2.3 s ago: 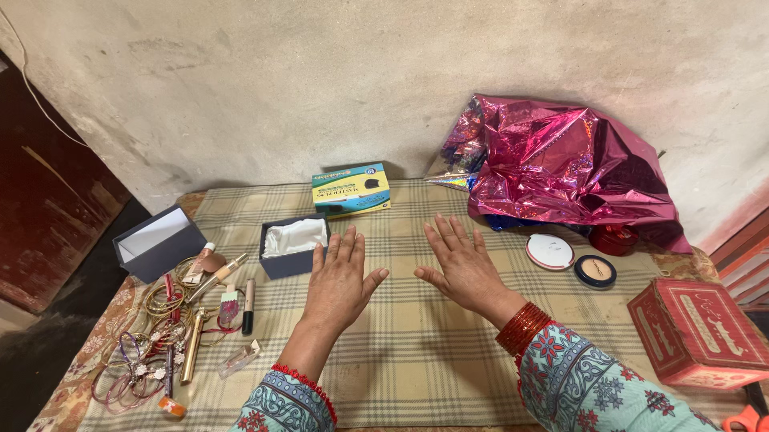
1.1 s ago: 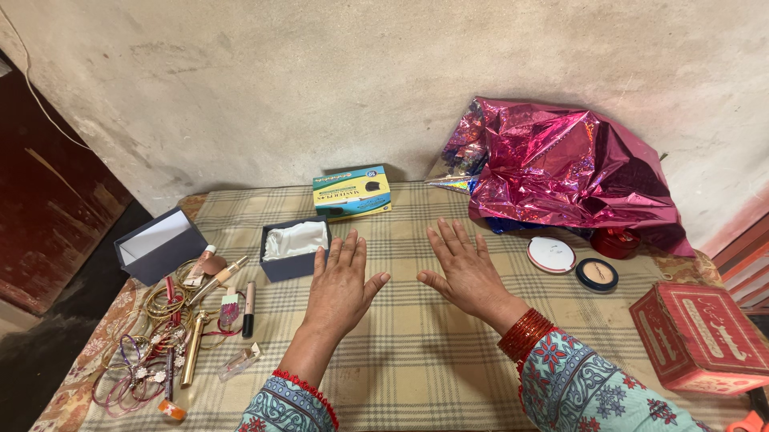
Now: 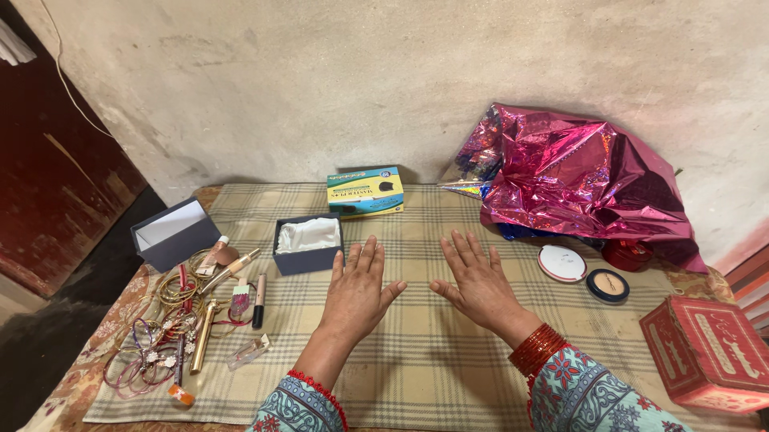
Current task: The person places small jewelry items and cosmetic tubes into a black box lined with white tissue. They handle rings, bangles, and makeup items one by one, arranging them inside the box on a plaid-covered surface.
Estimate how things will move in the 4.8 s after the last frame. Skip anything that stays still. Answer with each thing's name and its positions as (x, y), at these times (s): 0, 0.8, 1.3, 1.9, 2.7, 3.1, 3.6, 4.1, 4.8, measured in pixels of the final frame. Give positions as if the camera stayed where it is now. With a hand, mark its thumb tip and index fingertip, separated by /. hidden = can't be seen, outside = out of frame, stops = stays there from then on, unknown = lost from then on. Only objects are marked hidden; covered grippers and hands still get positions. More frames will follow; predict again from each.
black box with white lining: (308, 244) (308, 244) (308, 244) (304, 245) (323, 283) (359, 321) (366, 321) (374, 321) (397, 304)
left hand: (404, 283)/(377, 246) (359, 297)/(336, 259) (309, 303)/(293, 267) (298, 281)/(298, 253) (304, 304)/(316, 301) (331, 349)/(347, 342) (325, 317)/(317, 299) (332, 328)/(330, 314) (350, 326)/(350, 309)
right hand: (431, 285)/(446, 239) (403, 306)/(419, 262) (373, 331)/(385, 283) (359, 347)/(378, 302) (355, 360)/(377, 313) (379, 366)/(386, 326) (398, 344)/(420, 311) (407, 340)/(416, 307) (437, 321)/(443, 291)

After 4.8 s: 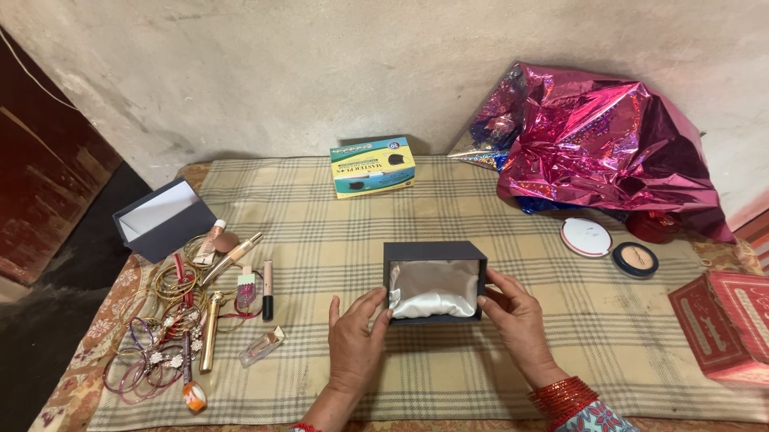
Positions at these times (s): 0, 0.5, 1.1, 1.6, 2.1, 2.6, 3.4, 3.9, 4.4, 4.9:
black box with white lining: (434, 283) (429, 292) (425, 301) stops
popsicle-shaped pink lip gloss: (245, 288) (245, 288) (245, 288) (245, 288) (245, 288) (245, 288) (245, 288) (275, 286) stops
thick gold cosmetic tube: (210, 331) (210, 331) (210, 331) (210, 331) (210, 331) (210, 331) (202, 337) (239, 309) stops
concealer tube with black cap: (267, 290) (267, 290) (267, 290) (267, 290) (267, 290) (267, 290) (267, 290) (297, 289) (322, 281) (322, 281)
small clear cosmetic bottle: (262, 346) (262, 346) (262, 346) (262, 346) (262, 346) (262, 346) (280, 345) (332, 323) (322, 321) (322, 321)
small orange tape roll: (195, 396) (195, 396) (195, 396) (195, 396) (195, 396) (195, 396) (222, 370) (281, 333) (286, 338) (286, 338)
purple cosmetic pencil: (187, 356) (187, 356) (187, 356) (187, 356) (187, 356) (187, 356) (202, 360) (230, 336) (206, 343) (206, 343)
tangle of gold and red bangles and jewelry: (174, 302) (174, 302) (174, 302) (174, 302) (174, 302) (174, 302) (204, 299) (219, 288) (215, 285) (211, 294)
thin purple bangles: (139, 370) (139, 370) (139, 370) (139, 370) (139, 370) (152, 366) (170, 360) (217, 343) (206, 348) (207, 349)
left hand: (389, 311)/(385, 292) (384, 303)/(384, 292) (376, 317)/(382, 298) (310, 334)/(315, 311) (213, 353)/(215, 322) (185, 381)/(172, 323) (219, 377)/(217, 317) (253, 337)/(253, 290) (231, 338)/(237, 306) (284, 364)/(290, 330)
right hand: (479, 299)/(483, 266) (473, 304)/(473, 280) (468, 301)/(468, 274) (407, 312)/(404, 281) (302, 346)/(304, 310) (225, 421)/(242, 357) (231, 390)/(230, 354) (301, 340)/(297, 310) (348, 348)/(352, 315) (354, 370)/(352, 333)

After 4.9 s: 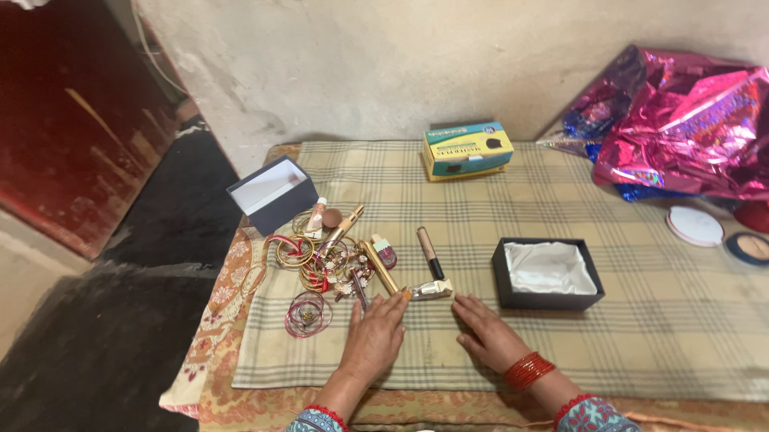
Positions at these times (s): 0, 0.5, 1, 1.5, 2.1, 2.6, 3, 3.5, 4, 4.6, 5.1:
popsicle-shaped pink lip gloss: (383, 251) (383, 251) (383, 251) (383, 251) (388, 253) (385, 260) (393, 257) (413, 255) (419, 258) (426, 256) (421, 262)
left hand: (403, 326)/(404, 294) (385, 320)/(383, 300) (349, 294)/(350, 279) (362, 260)/(365, 248) (396, 266)/(382, 230) (378, 260)/(383, 245) (384, 254)/(387, 243) (399, 250)/(405, 239) (405, 253)/(411, 244) (400, 242)/(413, 239) (400, 237)/(405, 255)
right hand: (459, 338)/(454, 304) (462, 332)/(454, 298) (456, 303)/(452, 281) (448, 297)/(445, 274) (445, 299)/(444, 280) (441, 302)/(441, 284) (435, 294)/(434, 267) (429, 282)/(436, 246) (427, 281)/(432, 247) (449, 269)/(445, 252) (454, 266)/(434, 265)

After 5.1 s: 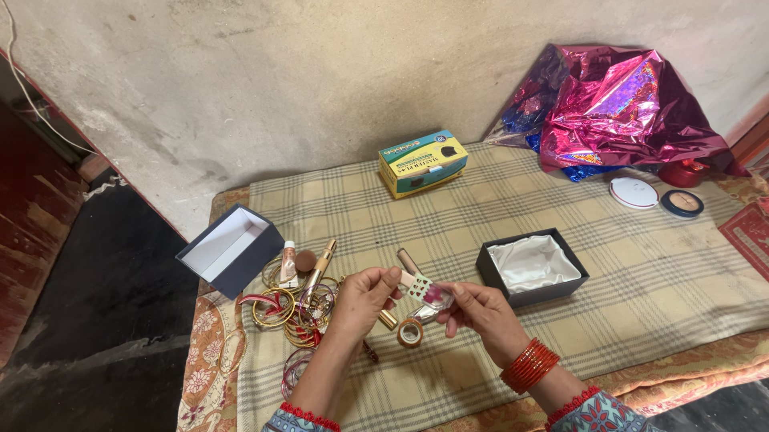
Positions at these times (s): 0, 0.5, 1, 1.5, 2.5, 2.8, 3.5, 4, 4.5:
popsicle-shaped pink lip gloss: (424, 289) (424, 287) (429, 288) (456, 289) (539, 258) (539, 254) (534, 247) (536, 259) (535, 264)
left hand: (399, 270)/(405, 286) (400, 262)/(406, 284) (411, 268)/(417, 274) (447, 272)/(446, 266) (534, 257)/(526, 253) (534, 254)/(528, 252) (529, 243)/(523, 241) (533, 257)/(523, 259) (532, 263)/(523, 267)
right hand: (459, 286)/(435, 288) (459, 288)/(436, 294) (460, 291)/(438, 294) (479, 298)/(460, 299) (552, 272)/(535, 263) (552, 267)/(535, 259) (573, 252)/(562, 242) (568, 273)/(563, 243) (569, 273)/(565, 240)

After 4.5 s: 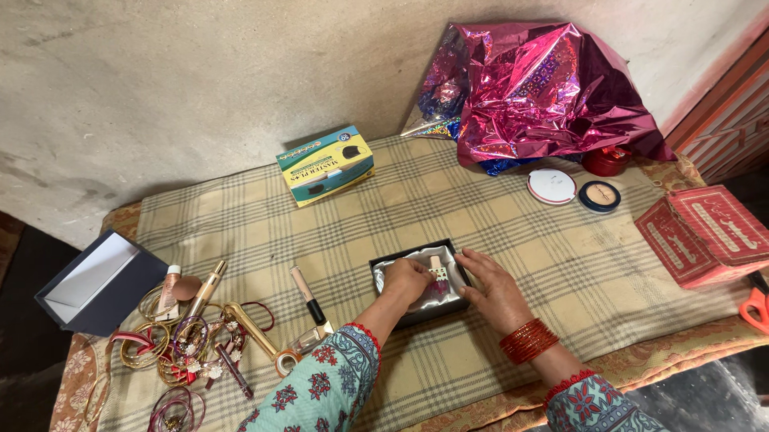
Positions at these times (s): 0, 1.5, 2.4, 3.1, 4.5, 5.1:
popsicle-shaped pink lip gloss: (439, 277) hidden hidden (424, 293) hidden hidden
left hand: (436, 276)/(429, 279) (425, 285)/(431, 276) (409, 291)/(409, 289) (406, 290)/(415, 279) (420, 291)/(414, 288) (413, 291)/(423, 282)

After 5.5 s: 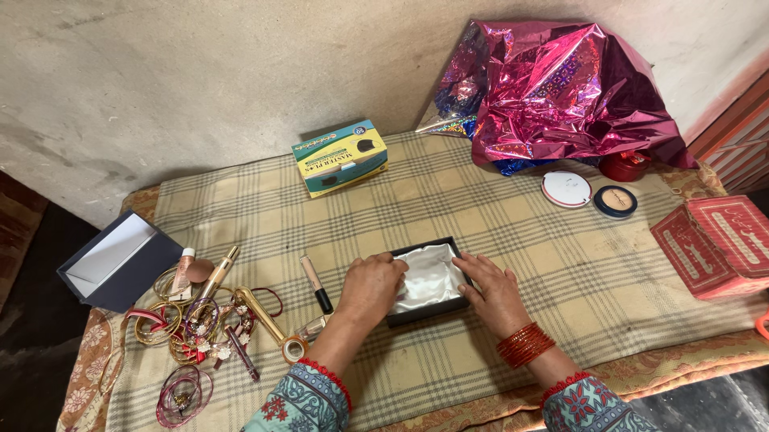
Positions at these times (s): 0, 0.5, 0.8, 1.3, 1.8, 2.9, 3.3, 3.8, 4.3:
left hand: (398, 280)/(401, 274) (401, 276)/(382, 275) (397, 274)/(372, 273) (397, 275)/(376, 268) (392, 269)/(384, 266) (383, 276)/(384, 268) (388, 273)/(385, 266) (384, 277)/(377, 265) (367, 276)/(366, 266)

